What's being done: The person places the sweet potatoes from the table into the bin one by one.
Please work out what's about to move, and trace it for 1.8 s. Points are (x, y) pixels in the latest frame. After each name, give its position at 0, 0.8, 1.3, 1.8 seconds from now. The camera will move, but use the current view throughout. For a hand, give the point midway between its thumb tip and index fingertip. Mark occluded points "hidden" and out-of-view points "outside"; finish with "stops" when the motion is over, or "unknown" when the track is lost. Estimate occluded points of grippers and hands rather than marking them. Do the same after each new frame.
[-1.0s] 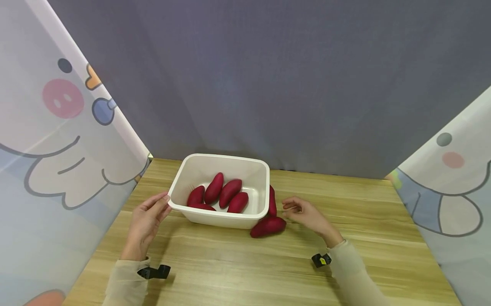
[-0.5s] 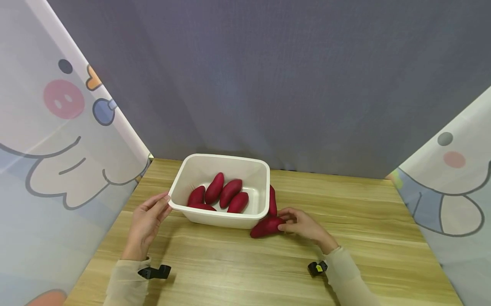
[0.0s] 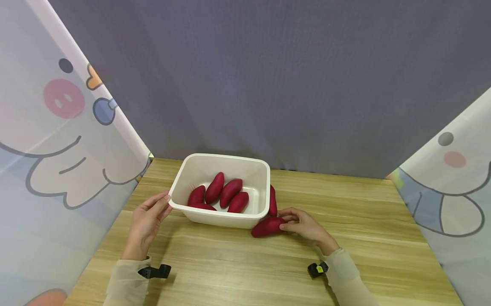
dark red sweet potato: (270, 226) (289, 193) (283, 174) (242, 153)
right hand: (280, 224) (305, 193) (299, 172) (255, 150)

